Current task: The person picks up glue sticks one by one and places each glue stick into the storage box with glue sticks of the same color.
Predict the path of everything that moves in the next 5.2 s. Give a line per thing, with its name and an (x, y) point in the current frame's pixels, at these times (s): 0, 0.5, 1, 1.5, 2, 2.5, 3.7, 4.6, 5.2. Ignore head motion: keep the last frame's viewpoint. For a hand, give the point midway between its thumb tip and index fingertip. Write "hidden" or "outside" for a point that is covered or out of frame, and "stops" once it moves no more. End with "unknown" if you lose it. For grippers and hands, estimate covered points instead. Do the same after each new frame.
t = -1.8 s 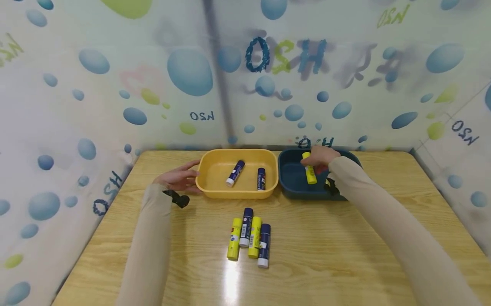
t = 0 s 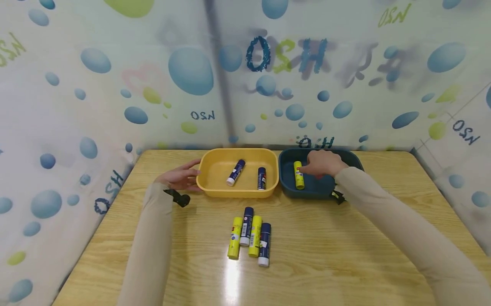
navy glue stick with white base: (265, 244) (265, 244) (265, 244) (265, 244) (265, 244) (263, 244) (270, 245) (275, 236) (273, 223)
right hand: (304, 173) (291, 182) (275, 208) (264, 234) (260, 246) (259, 249) (262, 245) (269, 234) (268, 223)

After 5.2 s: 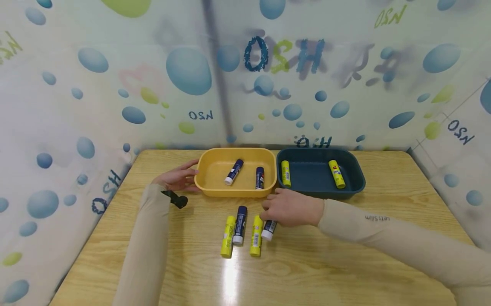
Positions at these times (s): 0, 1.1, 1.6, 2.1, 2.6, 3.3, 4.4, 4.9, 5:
navy glue stick with white base: (271, 222) (265, 183) (262, 174) (257, 176) (253, 179) (253, 179) (247, 177) stops
right hand: (267, 222) (261, 182) (259, 173) (252, 177) (248, 182) (248, 181) (238, 220) (242, 230) (244, 232)

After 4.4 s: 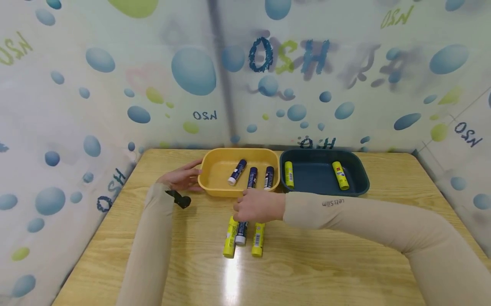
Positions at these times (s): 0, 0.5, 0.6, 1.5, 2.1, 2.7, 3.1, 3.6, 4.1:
yellow glue stick: (259, 236) (259, 236) (259, 236) (258, 237) (257, 237) (261, 237) (270, 235) (279, 227) (286, 218)
right hand: (241, 220) (245, 230) (246, 232) (250, 242) (247, 243) (252, 243) (263, 237) (274, 228) (282, 219)

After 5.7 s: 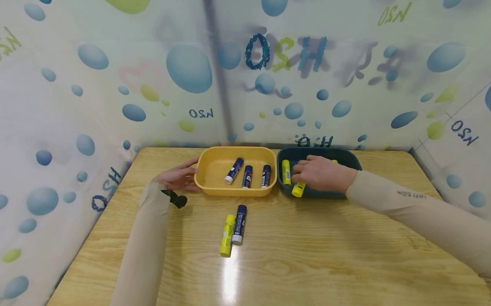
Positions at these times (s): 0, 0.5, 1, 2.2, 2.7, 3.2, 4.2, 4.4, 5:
yellow glue stick: (302, 183) (304, 176) (303, 177) (310, 177) stops
right hand: (297, 183) (299, 176) (299, 178) (294, 173) (284, 184) (263, 212) (231, 225) stops

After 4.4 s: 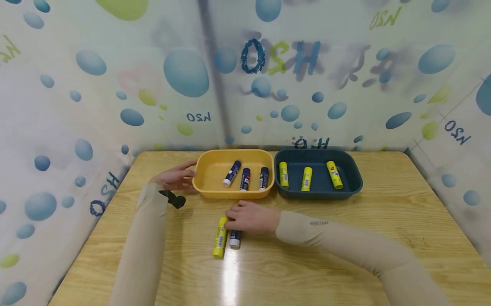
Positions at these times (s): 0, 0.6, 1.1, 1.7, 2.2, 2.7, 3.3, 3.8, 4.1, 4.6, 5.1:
navy glue stick with white base: (236, 228) (239, 228) (244, 220) (241, 205) (240, 193) (243, 180) (240, 177) (242, 178) (239, 180) (240, 181) hidden
right hand: (228, 230) (230, 230) (237, 222) (236, 203) (235, 191) (239, 179) (237, 175) (236, 176) (234, 180) (234, 181) (239, 181)

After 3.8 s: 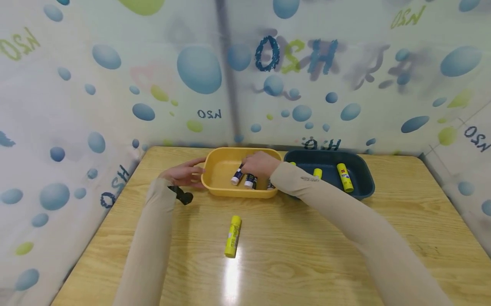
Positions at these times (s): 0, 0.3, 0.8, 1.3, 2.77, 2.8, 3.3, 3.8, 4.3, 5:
right hand: (245, 175) (242, 179) (243, 180) (248, 180) (236, 200) (236, 201) (236, 219) (231, 234) (225, 242) (221, 243)

